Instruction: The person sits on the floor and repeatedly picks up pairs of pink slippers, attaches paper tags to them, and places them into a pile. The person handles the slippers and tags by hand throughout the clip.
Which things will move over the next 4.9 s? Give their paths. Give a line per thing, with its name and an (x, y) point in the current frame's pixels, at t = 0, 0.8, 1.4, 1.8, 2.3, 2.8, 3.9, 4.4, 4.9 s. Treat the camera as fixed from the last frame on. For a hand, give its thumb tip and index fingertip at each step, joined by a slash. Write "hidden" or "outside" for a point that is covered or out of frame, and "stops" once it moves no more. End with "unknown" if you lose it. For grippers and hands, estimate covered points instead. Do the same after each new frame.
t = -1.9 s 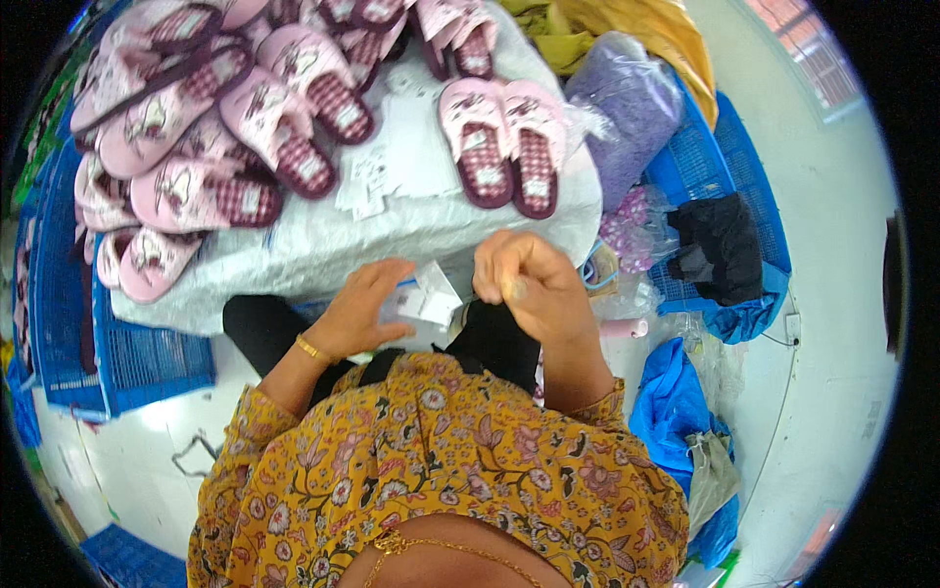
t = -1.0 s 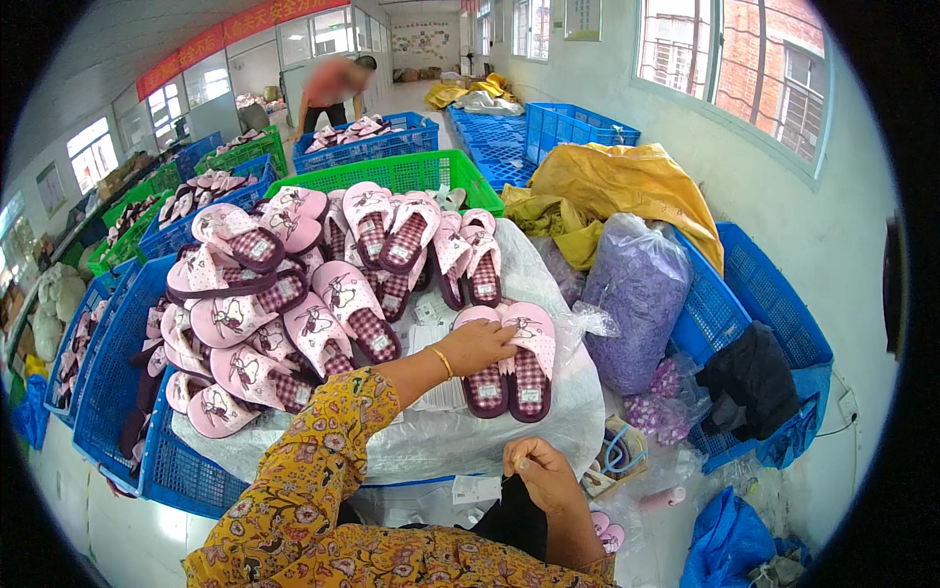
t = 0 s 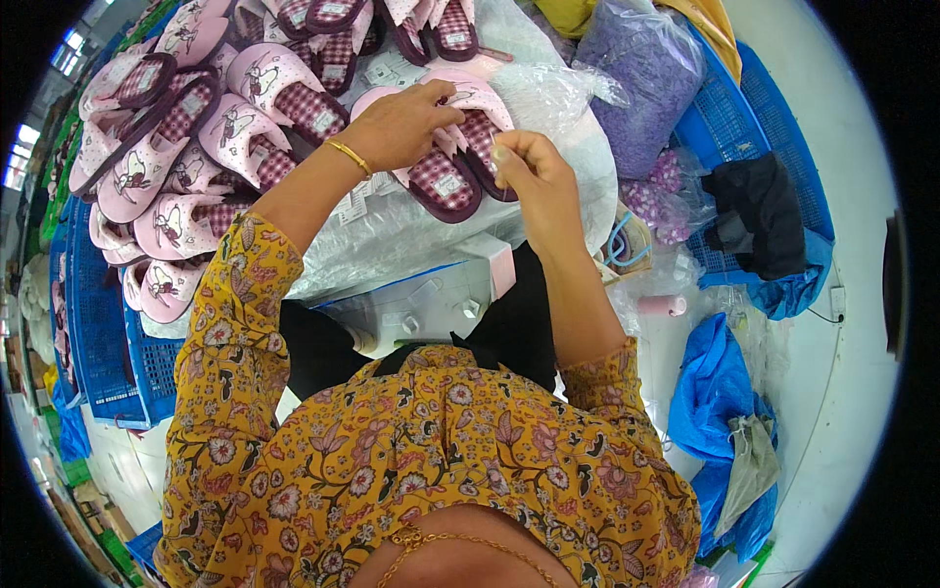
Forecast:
pink and white paper tags on a plastic string: (498, 268) (480, 264) (471, 258) (476, 262) (476, 261) (471, 256) (471, 258) stops
left hand: (432, 131)/(458, 118) (464, 124)/(461, 120) (453, 135)/(464, 132) stops
right hand: (498, 153)/(495, 149) (478, 148)/(487, 133) (478, 151)/(487, 131) (478, 150)/(486, 134) (477, 152)/(485, 137) (477, 153)/(485, 137) (478, 155)/(486, 141) (473, 151)/(483, 138) (472, 143)/(484, 135)

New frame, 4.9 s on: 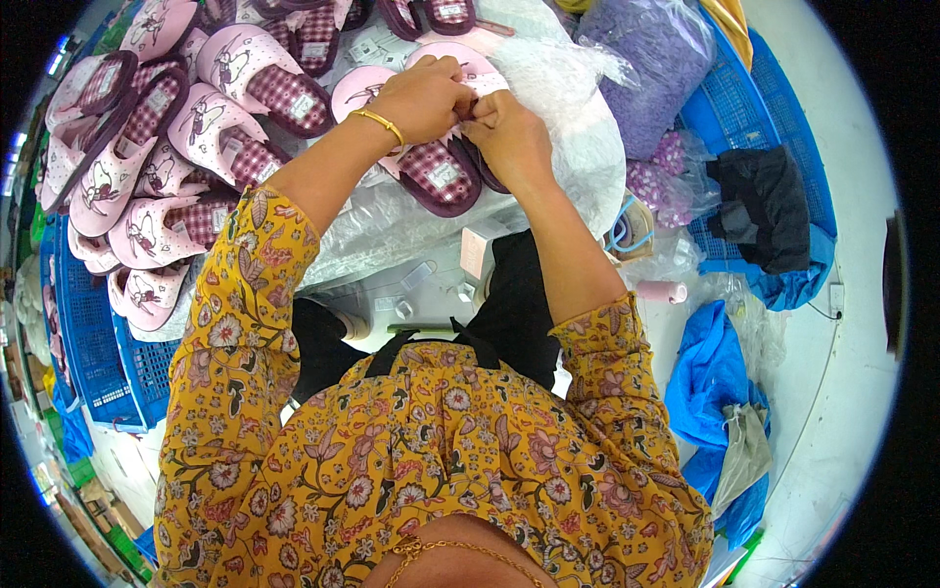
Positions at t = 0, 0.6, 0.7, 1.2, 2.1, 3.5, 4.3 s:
pink and white paper tags on a plastic string: (474, 254) (496, 250) (519, 236) (502, 236) (501, 241) (501, 242) (501, 232)
pink slipper with plaid insole: (467, 107) (490, 124) (492, 128) (477, 109) stops
left hand: (449, 114)/(457, 111) (452, 100)/(456, 87) (455, 101)/(456, 88) (423, 107)/(433, 88) (421, 130)/(427, 119) (412, 117)/(420, 108) (448, 138)/(445, 124)
right hand: (468, 126)/(481, 117) (465, 116)/(464, 107) (464, 115)/(459, 105) (463, 121)/(457, 115) (455, 149)/(454, 119) (449, 134)/(462, 110) (503, 205)/(517, 203)

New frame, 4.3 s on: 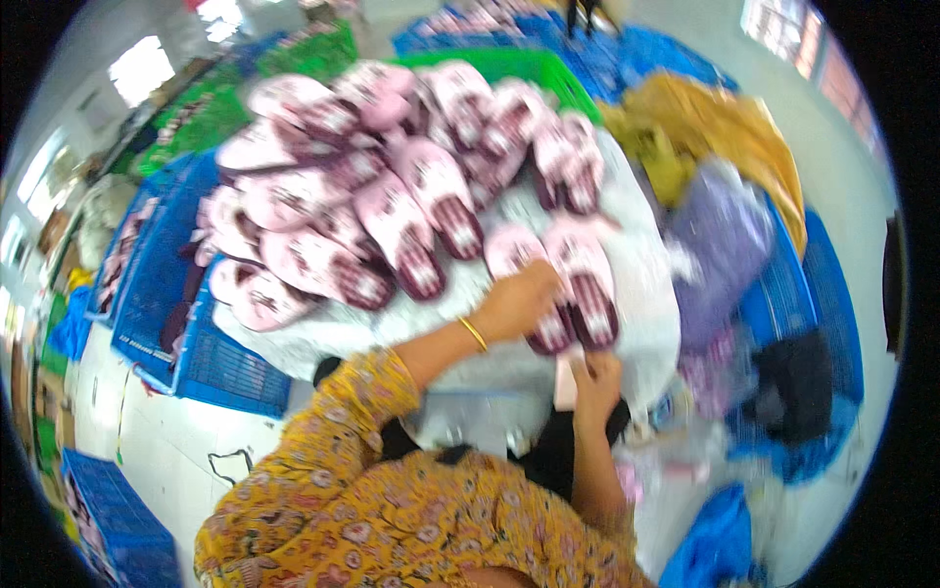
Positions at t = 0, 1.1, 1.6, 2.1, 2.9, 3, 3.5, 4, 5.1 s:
pink and white paper tags on a plastic string: (567, 382) (581, 350) (570, 349) (574, 363) (571, 354) (570, 354) (561, 345) stops
left hand: (552, 298)/(552, 287) (543, 290)/(544, 281) (536, 260)/(540, 265) (554, 305)/(553, 305) (547, 297)/(547, 296) (548, 296)/(547, 294) (556, 297)/(555, 292) (556, 311)/(557, 305) (562, 315)/(559, 310)
right hand: (574, 361)/(586, 361) (587, 331)/(598, 310) (573, 333)/(575, 311) (578, 338)/(582, 324) (574, 326)/(576, 323) (575, 325)/(577, 322) (576, 325)/(580, 321) (576, 308)/(583, 303) (573, 310)/(582, 307)

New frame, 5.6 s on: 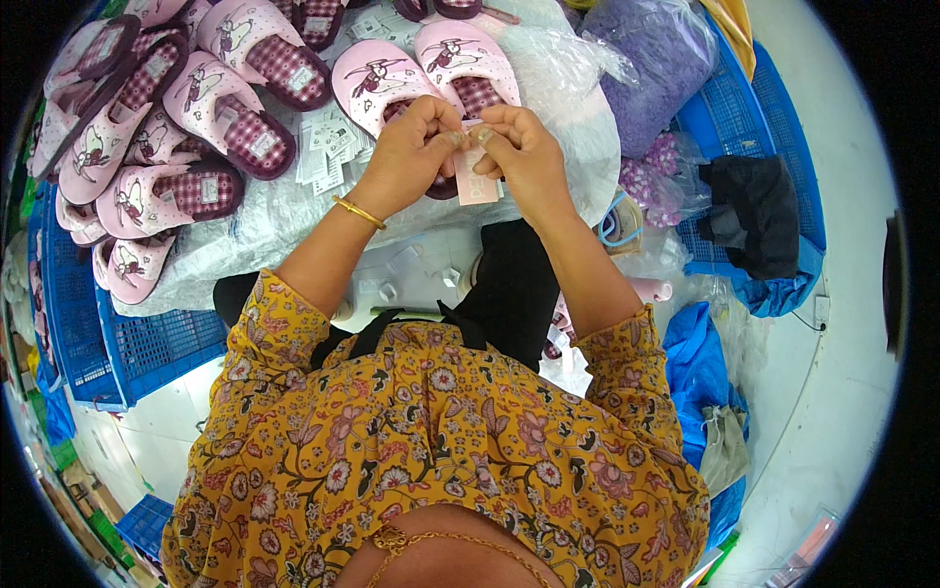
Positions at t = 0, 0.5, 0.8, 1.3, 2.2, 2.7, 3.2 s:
left hand: (457, 136)/(455, 128) (440, 150)/(435, 146) (429, 158)/(430, 150) (422, 163)/(426, 154) (446, 164)/(435, 133) (460, 162)/(451, 134) (453, 156)/(452, 142)
right hand: (482, 135)/(483, 120) (493, 143)/(496, 123) (475, 153)/(491, 118) (466, 153)/(483, 121) (484, 153)/(488, 126) (488, 144)/(486, 129) (488, 132)/(486, 129)

